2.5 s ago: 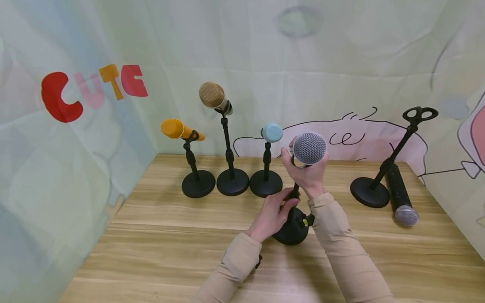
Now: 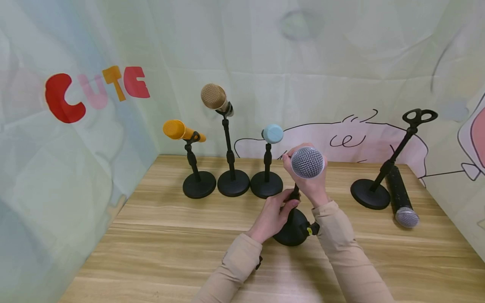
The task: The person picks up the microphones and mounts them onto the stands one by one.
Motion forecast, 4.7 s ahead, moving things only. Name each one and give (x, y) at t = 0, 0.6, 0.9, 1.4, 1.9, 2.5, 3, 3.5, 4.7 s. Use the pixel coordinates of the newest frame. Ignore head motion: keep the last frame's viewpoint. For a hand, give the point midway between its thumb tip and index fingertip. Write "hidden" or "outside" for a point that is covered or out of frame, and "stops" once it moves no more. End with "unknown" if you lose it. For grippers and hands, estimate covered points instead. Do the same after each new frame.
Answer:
left hand: (289, 197) (289, 196) (289, 199) (286, 212) stops
right hand: (277, 156) (290, 162) (297, 174) (281, 190) (280, 197) stops

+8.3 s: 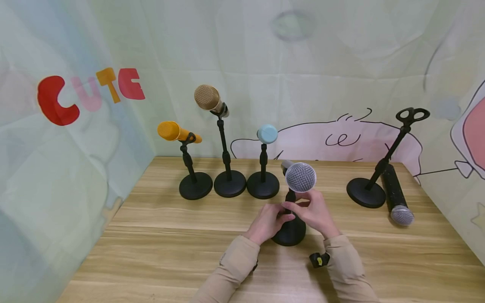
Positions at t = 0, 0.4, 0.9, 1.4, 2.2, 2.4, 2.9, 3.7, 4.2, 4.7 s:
silver microphone: (299, 175) (298, 175) (299, 175) (298, 175) (298, 175) (298, 175) (298, 175) (312, 152) (311, 138) (311, 134)
short black microphone stand: (290, 210) (290, 210) (290, 210) (290, 209) (290, 210) (290, 210) (290, 209) (301, 188) (301, 176) (300, 172)
right hand: (278, 196) (275, 197) (277, 198) (277, 197) (276, 198) (276, 198) (276, 198) (289, 178) (290, 165) (290, 160)

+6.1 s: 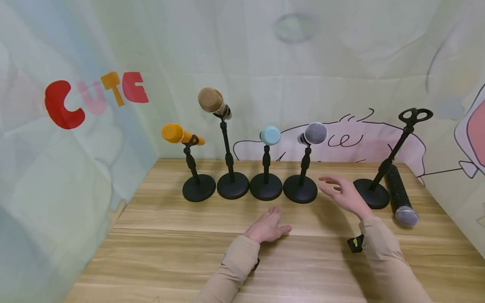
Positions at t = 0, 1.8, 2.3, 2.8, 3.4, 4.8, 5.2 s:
black microphone with silver mesh head: (399, 195) hidden hidden (396, 197) (419, 175) (391, 183) (381, 195)
tall black microphone stand: (385, 166) (385, 166) (385, 166) (385, 166) (385, 166) (373, 171) (359, 182)

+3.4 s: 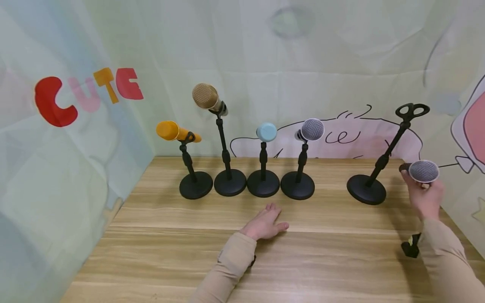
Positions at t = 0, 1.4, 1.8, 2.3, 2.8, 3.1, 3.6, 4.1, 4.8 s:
black microphone with silver mesh head: (416, 171) (388, 179) (378, 191) (354, 200) (332, 207) (320, 208) (339, 187) (360, 150) (350, 125)
tall black microphone stand: (382, 162) (370, 168) (356, 179) (331, 189) (311, 196) (302, 198) (302, 197) (303, 195) (290, 195)
right hand: (395, 170) (372, 164) (357, 176) (334, 184) (313, 191) (304, 190) (320, 177) (341, 142) (332, 121)

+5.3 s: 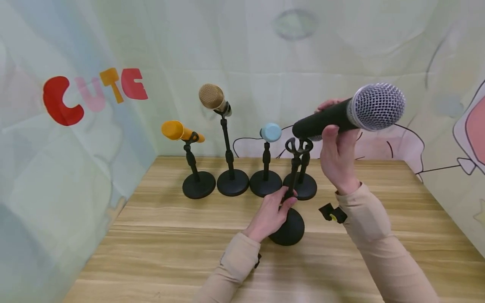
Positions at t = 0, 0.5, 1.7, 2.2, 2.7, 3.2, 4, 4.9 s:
black microphone with silver mesh head: (343, 117) (332, 121) (321, 129) (319, 131) (318, 132) (318, 133) (315, 140) (313, 142)
left hand: (287, 196) (286, 197) (289, 198) (290, 198) (289, 201) (287, 183) (288, 151) (286, 148)
right hand: (321, 116) (308, 123) (286, 129) (286, 129) (285, 132) stops

